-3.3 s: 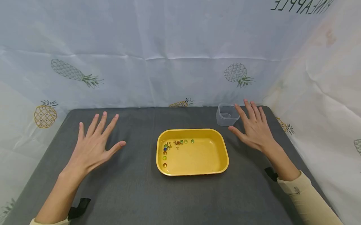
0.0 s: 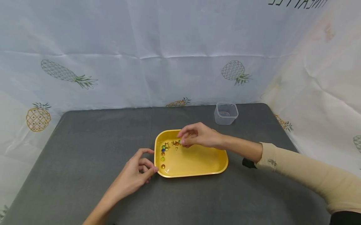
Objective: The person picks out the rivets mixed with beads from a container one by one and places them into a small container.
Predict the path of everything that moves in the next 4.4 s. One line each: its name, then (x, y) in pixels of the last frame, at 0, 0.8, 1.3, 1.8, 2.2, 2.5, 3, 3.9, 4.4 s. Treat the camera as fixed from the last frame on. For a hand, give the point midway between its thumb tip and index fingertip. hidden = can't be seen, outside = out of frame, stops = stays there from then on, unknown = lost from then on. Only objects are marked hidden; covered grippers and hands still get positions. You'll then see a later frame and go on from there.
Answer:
right hand: (180, 142) (176, 145) (176, 147) (177, 150) (177, 151) (177, 151) (178, 154) stops

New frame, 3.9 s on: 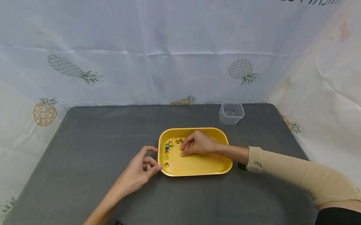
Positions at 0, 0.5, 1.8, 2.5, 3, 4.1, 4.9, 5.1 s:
small gold rivet: (182, 151) (182, 151) (182, 145) (187, 140) (191, 130) (215, 107) (228, 102) (228, 103)
right hand: (182, 155) (182, 155) (182, 148) (188, 142) (193, 133) (218, 108) (231, 103) (231, 104)

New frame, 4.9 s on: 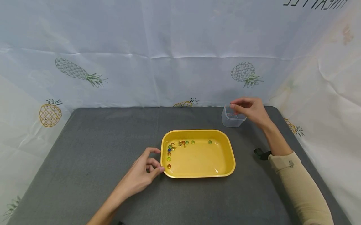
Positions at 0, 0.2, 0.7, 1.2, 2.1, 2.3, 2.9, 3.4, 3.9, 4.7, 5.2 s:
right hand: (233, 106) (233, 107) (233, 108) (232, 109) (229, 112) (228, 113) (230, 114) (231, 116) (231, 118) (229, 116) (220, 119)

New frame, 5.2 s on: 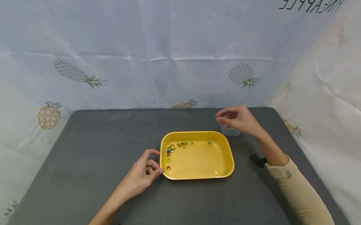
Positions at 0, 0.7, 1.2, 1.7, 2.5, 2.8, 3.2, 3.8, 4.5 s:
right hand: (219, 120) (202, 130) (194, 136) (189, 143) (185, 152) (184, 152) (184, 154) (185, 156) (186, 156)

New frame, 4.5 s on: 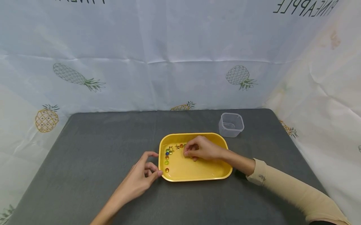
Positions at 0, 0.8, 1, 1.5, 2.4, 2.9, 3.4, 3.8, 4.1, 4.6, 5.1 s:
small gold rivet: (184, 153) (190, 146) (192, 141) (199, 132) (220, 116) (226, 116) (227, 117) (227, 118) (227, 118) hidden hidden
right hand: (184, 157) (191, 149) (193, 145) (201, 134) (222, 119) (229, 118) (230, 119) (229, 120) (230, 120) (229, 119) (224, 118)

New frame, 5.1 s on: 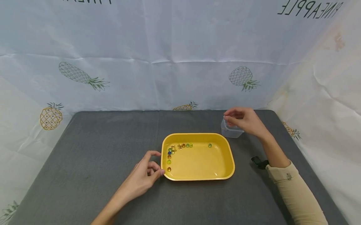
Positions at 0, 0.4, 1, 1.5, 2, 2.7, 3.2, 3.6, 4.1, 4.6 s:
small gold rivet: (180, 147) (180, 147) (180, 147) (180, 147) (180, 147) (180, 147) (181, 149) (182, 153) (184, 157) (187, 152)
right hand: (226, 119) (219, 121) (203, 131) (191, 144) (184, 153) (182, 153) (183, 155) (184, 158) (185, 160) (188, 154)

